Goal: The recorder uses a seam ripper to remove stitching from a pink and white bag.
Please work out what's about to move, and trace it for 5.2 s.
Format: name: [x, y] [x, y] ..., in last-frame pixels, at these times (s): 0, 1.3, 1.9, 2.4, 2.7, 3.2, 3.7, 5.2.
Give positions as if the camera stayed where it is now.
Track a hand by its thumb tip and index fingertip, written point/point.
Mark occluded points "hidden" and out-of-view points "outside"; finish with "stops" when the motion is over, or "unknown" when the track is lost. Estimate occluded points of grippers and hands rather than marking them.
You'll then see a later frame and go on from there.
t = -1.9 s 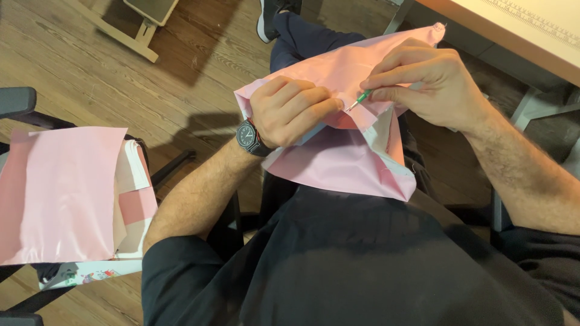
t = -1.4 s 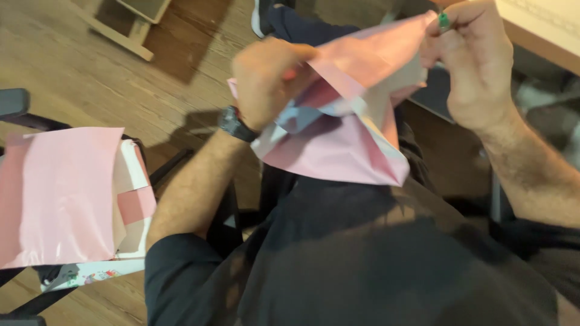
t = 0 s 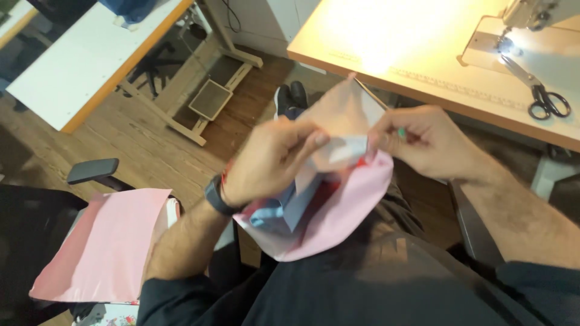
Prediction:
pink and white bag: [326, 172] [306, 145] [308, 146] [309, 148] [308, 147] [318, 144] [321, 142] [320, 148]
green seam ripper: [401, 134] [382, 147] [362, 140] [355, 155] [370, 165] [391, 163] [385, 154] [379, 168]
left hand: [323, 138]/[316, 144] [327, 190]/[342, 185] [324, 187]/[345, 181] [322, 190]/[339, 191] [323, 185]/[340, 186] [320, 182]/[317, 159] [315, 182]/[324, 166] [183, 135]/[169, 119]
right hand: [376, 141]/[370, 145] [400, 142]/[383, 143] [376, 125]/[362, 132] [365, 134]/[354, 146] [368, 134]/[363, 165] [356, 189]/[385, 169] [351, 171]/[379, 161] [341, 185]/[375, 177]

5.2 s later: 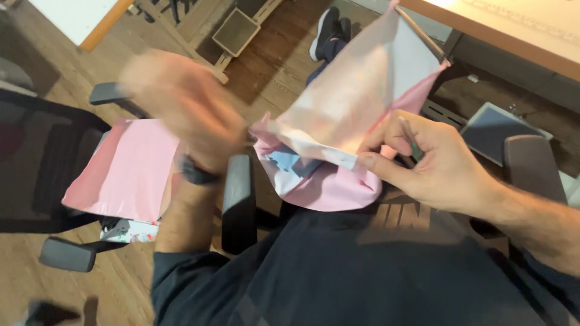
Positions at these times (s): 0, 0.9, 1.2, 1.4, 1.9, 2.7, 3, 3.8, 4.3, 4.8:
pink and white bag: [349, 116] [348, 105] [343, 106] [342, 104] [350, 106] [354, 110] [361, 108] [353, 109] [349, 110] [349, 112]
green seam ripper: [414, 148] [428, 146] [440, 137] [436, 137] [440, 134] [455, 131] [449, 136] [420, 119] [416, 122] [414, 127]
left hand: [201, 85]/[188, 65] [340, 154]/[337, 146] [340, 149]/[335, 146] [346, 163]/[337, 143] [346, 146]/[346, 137] [256, 97]/[257, 92] [341, 142]/[310, 83] [357, 156]/[365, 160] stops
right hand: [366, 161]/[408, 157] [379, 152]/[419, 153] [388, 147]/[427, 147] [385, 149]/[426, 150] [390, 143]/[431, 144] [405, 133]/[445, 135] [399, 143]/[442, 144] [441, 111]/[421, 118] [438, 109]/[419, 111] [425, 114]/[415, 114]

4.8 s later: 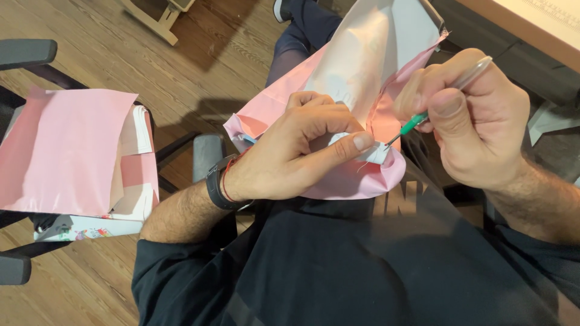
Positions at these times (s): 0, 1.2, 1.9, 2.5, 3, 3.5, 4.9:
pink and white bag: [349, 100] [349, 99] [346, 79] [319, 98] [309, 69] [310, 63] [312, 60]
green seam ripper: [424, 116] [450, 92] [370, 166] outside [383, 87] [372, 91] [387, 82]
left hand: [361, 148]/[365, 151] [351, 163]/[345, 140] [326, 118]/[297, 129] [313, 127]/[321, 104] [306, 133]/[312, 120] [297, 128]/[295, 86] [313, 126]/[318, 89]
right hand: [442, 103]/[421, 101] [506, 99]/[465, 85] [369, 183]/[360, 176] outside [395, 94]/[394, 81] [383, 100]/[383, 82] [407, 89]/[407, 73]

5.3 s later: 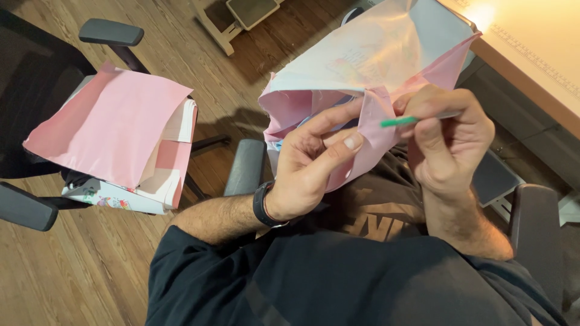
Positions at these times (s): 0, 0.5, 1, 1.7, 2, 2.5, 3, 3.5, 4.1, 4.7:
pink and white bag: [367, 86] [368, 86] [370, 88] [372, 89] [372, 91] [373, 87] [375, 85] [375, 84] [364, 80] [343, 94]
green seam ripper: [408, 120] [431, 122] [422, 112] [423, 106] [405, 119] [435, 130] [426, 120] [442, 128] [401, 126] [389, 108]
left hand: [352, 142]/[363, 109] [352, 143]/[362, 108] [354, 144]/[366, 103] [356, 143]/[368, 108] [355, 143]/[366, 108] [359, 150]/[366, 98] [363, 151]/[369, 95] [361, 152]/[365, 86] [356, 147]/[353, 73] [337, 140]/[329, 121]
right hand: [432, 119]/[429, 113] [450, 134]/[457, 113] [444, 120]/[435, 112] [442, 108]/[436, 104] [427, 111]/[414, 113] [456, 135]/[460, 123] [451, 123]/[446, 113] [472, 127]/[460, 120] [421, 128]/[413, 125] [407, 111]/[403, 101]

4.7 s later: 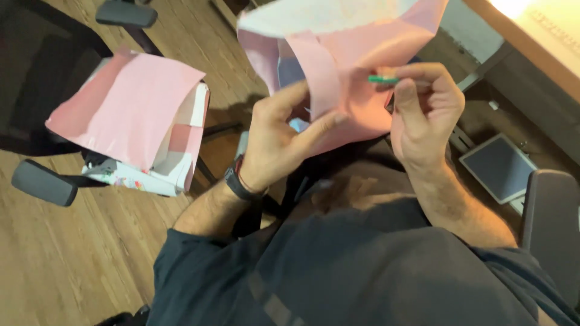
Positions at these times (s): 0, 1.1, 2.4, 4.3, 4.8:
pink and white bag: [340, 65] [344, 78] [429, 71] [408, 85] [409, 91]
green seam ripper: [388, 80] [395, 58] hidden hidden hidden
left hand: [333, 114]/[325, 94] [314, 75]/[288, 25] [327, 96]/[330, 81] [358, 2]/outside [391, 23]/[369, 56]
right hand: [407, 82]/[403, 73] [359, 81]/[393, 59] outside/[538, 2] [548, 29]/[553, 27] outside

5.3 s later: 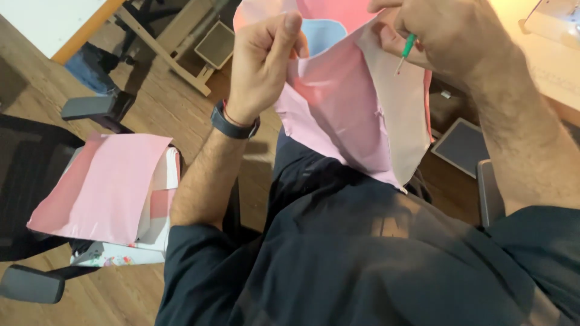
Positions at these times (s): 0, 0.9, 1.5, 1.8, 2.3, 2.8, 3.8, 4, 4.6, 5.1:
pink and white bag: [349, 86] [312, 122] [360, 98] [362, 101] [349, 103] [345, 104] [335, 106] [332, 104] [329, 111] [325, 108]
green seam ripper: [410, 43] hidden hidden hidden [417, 26] [427, 16] [400, 110] [416, 67] [354, 74] [358, 69]
left hand: [291, 21]/[301, 57] [357, 85]/[299, 75] [351, 52]/outside [336, 70]/[334, 24] [310, 38]/[303, 43] [326, 48]/[320, 47] [316, 62]/[315, 74] [309, 61]/[314, 68] [320, 66]/[322, 76] [313, 67]/[319, 74]
right hand: [386, 40]/[405, 37] outside outside outside/[432, 7] [373, 53]/[413, 34] [386, 28]/[415, 42] [358, 93]/[391, 91] [393, 81]/[406, 60] [397, 68]/[358, 64] [404, 65]/[372, 57]

